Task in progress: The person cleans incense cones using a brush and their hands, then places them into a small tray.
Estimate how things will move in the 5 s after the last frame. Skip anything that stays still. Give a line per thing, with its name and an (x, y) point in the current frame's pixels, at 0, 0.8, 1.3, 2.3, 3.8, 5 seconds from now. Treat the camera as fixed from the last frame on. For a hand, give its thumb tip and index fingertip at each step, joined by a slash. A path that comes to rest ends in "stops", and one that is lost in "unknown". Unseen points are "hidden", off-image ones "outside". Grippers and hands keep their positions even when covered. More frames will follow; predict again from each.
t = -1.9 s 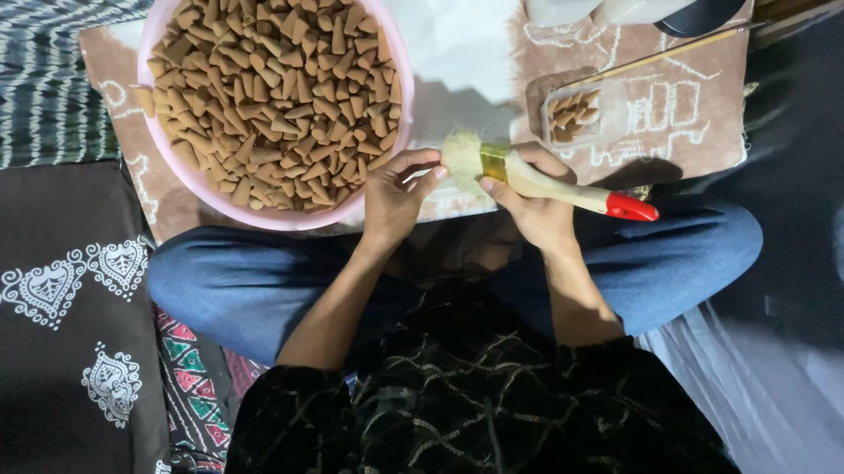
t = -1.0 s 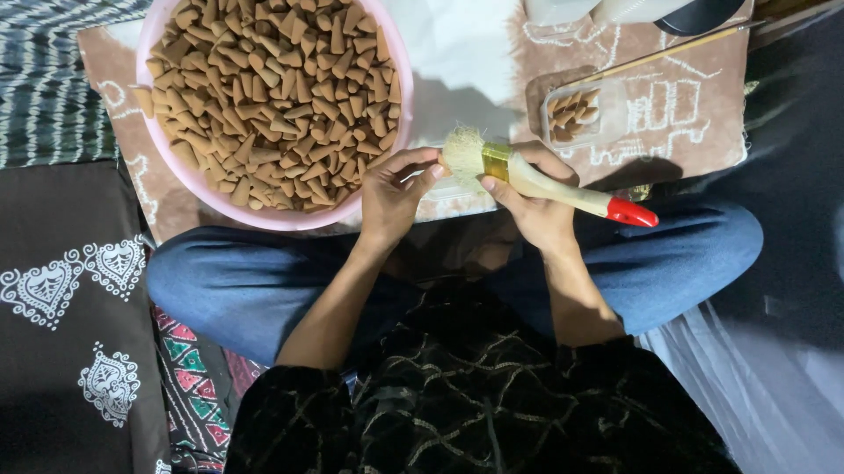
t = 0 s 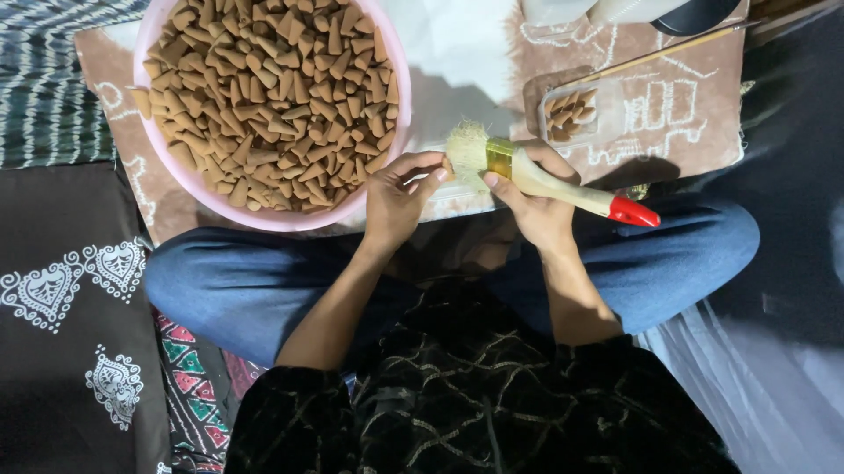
wooden paintbrush with red tip: (538, 179) (533, 179) (540, 178) (559, 190) (560, 263) (523, 175)
brown incense cone: (448, 166) (446, 166) (441, 163) (438, 161) (444, 172) (423, 148)
left hand: (448, 172)/(441, 157) (451, 177)/(441, 156) (441, 170)/(434, 152) (435, 166)/(428, 148) (446, 177)/(442, 158) (421, 156)/(412, 140)
right hand: (480, 169)/(501, 158) (477, 171)/(498, 158) (481, 170)/(502, 158) (504, 187)/(523, 173) (504, 253)/(523, 247) (472, 178)/(492, 162)

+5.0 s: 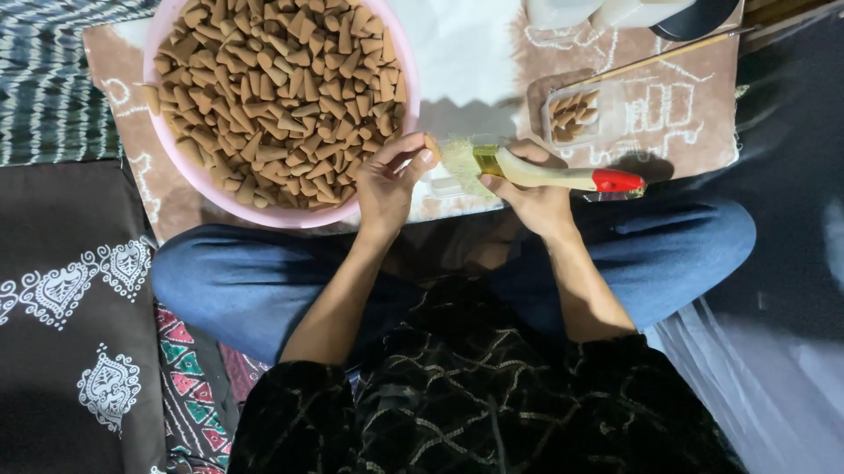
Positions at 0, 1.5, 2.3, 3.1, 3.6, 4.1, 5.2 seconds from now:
wooden paintbrush with red tip: (530, 172) (534, 176) (535, 183) (547, 179) (544, 176) (540, 180) (549, 180)
brown incense cone: (433, 145) (445, 154) (449, 158) (456, 160) (454, 160) (445, 152) (455, 160)
left hand: (431, 153)/(422, 137) (447, 162)/(439, 145) (454, 166)/(446, 147) (458, 167)/(451, 150) (458, 166)/(451, 148) (451, 162)/(441, 142) (458, 167)/(451, 151)
right hand: (480, 175)/(500, 159) (480, 176)/(499, 162) (484, 178)/(500, 165) (499, 165)/(515, 155) (497, 169)/(512, 159) (491, 171)/(508, 163) (501, 174)/(519, 163)

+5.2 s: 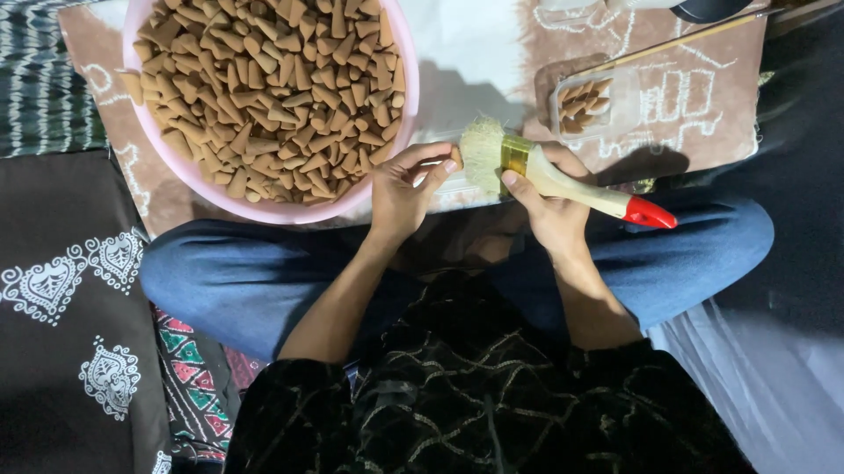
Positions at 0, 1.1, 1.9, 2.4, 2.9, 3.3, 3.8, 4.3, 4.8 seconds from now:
left hand: (459, 164)/(452, 146) (451, 162)/(444, 146) (460, 165)/(457, 146) (446, 157)/(436, 139) (445, 157)/(437, 144) (446, 159)/(441, 144) (435, 151)/(430, 137) (443, 154)/(436, 139) (441, 155)/(434, 140)

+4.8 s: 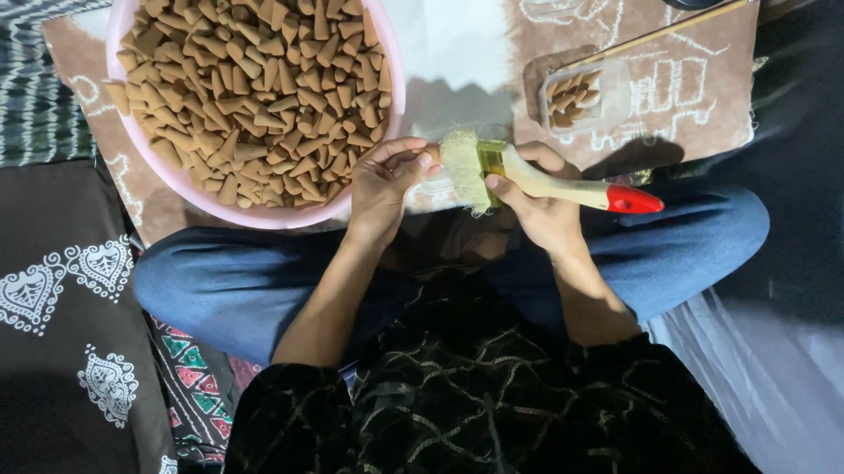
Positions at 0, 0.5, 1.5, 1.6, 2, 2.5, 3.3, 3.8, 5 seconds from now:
wooden paintbrush with red tip: (535, 178) (538, 178) (536, 182) (532, 183) (537, 183) (541, 186) (551, 185) (629, 163) (773, 153)
brown incense cone: (433, 153) (436, 153) (434, 153) (433, 152) (433, 153) (433, 154) (436, 161) (459, 158) (597, 69)
left hand: (431, 156)/(424, 141) (433, 155)/(426, 138) (432, 157)/(424, 140) (431, 158)/(423, 141) (430, 157)/(422, 140) (424, 152)/(422, 140) (425, 153)/(425, 158) (459, 163)/(447, 148) (603, 95)/(594, 95)
right hand: (485, 173)/(501, 162) (492, 169)/(505, 158) (492, 174)/(507, 163) (490, 176)/(506, 165) (492, 175)/(507, 166) (495, 177)/(511, 168) (503, 176)/(517, 166) (581, 142)/(600, 133) (719, 115)/(752, 114)

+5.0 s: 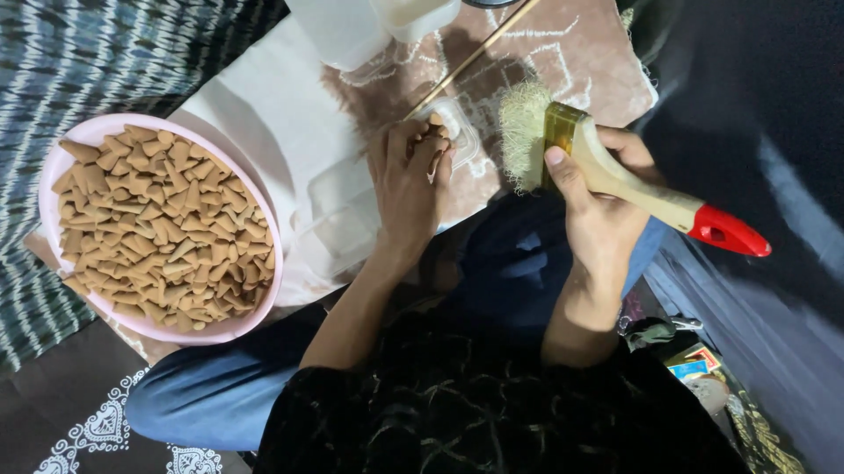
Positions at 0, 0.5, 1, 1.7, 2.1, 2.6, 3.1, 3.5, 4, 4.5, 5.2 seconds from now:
wooden paintbrush with red tip: (616, 171) (612, 170) (606, 175) (600, 177) (598, 176) (598, 175) (597, 178) (596, 178) (573, 186) (470, 210) (440, 197)
left hand: (450, 143)/(443, 145) (458, 143)/(451, 142) (456, 145)/(452, 142) (456, 150)/(450, 147) (456, 152)/(450, 149) (454, 143)/(448, 146) (456, 150)/(452, 146) (454, 151)/(448, 140) (427, 181)/(397, 200) (309, 211)/(307, 203) (305, 192)/(313, 164)
right hand: (552, 144)/(584, 135) (552, 144)/(585, 136) (547, 147)/(576, 140) (541, 151)/(572, 144) (538, 150)/(571, 145) (539, 151)/(570, 144) (538, 151)/(569, 146) (538, 154)/(569, 147) (518, 166)/(547, 160) (410, 202)/(435, 187) (398, 196)/(416, 181)

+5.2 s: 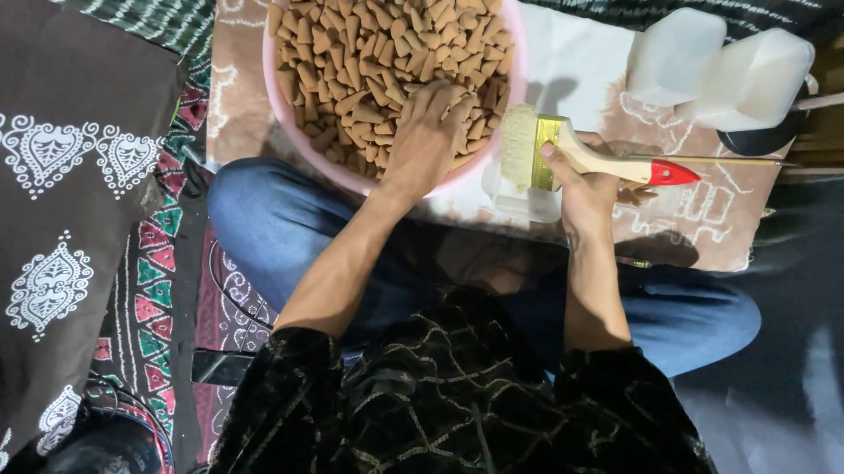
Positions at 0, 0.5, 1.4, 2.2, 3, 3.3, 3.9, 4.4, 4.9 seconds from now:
wooden paintbrush with red tip: (588, 158) (576, 147) (565, 148) (555, 155) (567, 152) (566, 151) (566, 151) (563, 152) (552, 161)
brown incense cone: hidden hidden (469, 151) (464, 151) (461, 155) (457, 153) (461, 155) (449, 147) (459, 150)
left hand: (448, 126)/(469, 99) (439, 114)/(437, 112) (471, 159)/(464, 140) (469, 159)/(461, 141) (460, 159)/(460, 143) (456, 157)/(456, 143) (462, 158)/(461, 144) (450, 152)/(446, 137) (460, 159)/(456, 143)
right hand: (547, 148)/(566, 139) (533, 142)/(557, 130) (513, 139)/(537, 126) (498, 164)/(524, 140) (511, 158)/(537, 135) (510, 154)/(536, 133) (508, 155)/(535, 134) (512, 158)/(535, 133) (494, 163)/(521, 142)

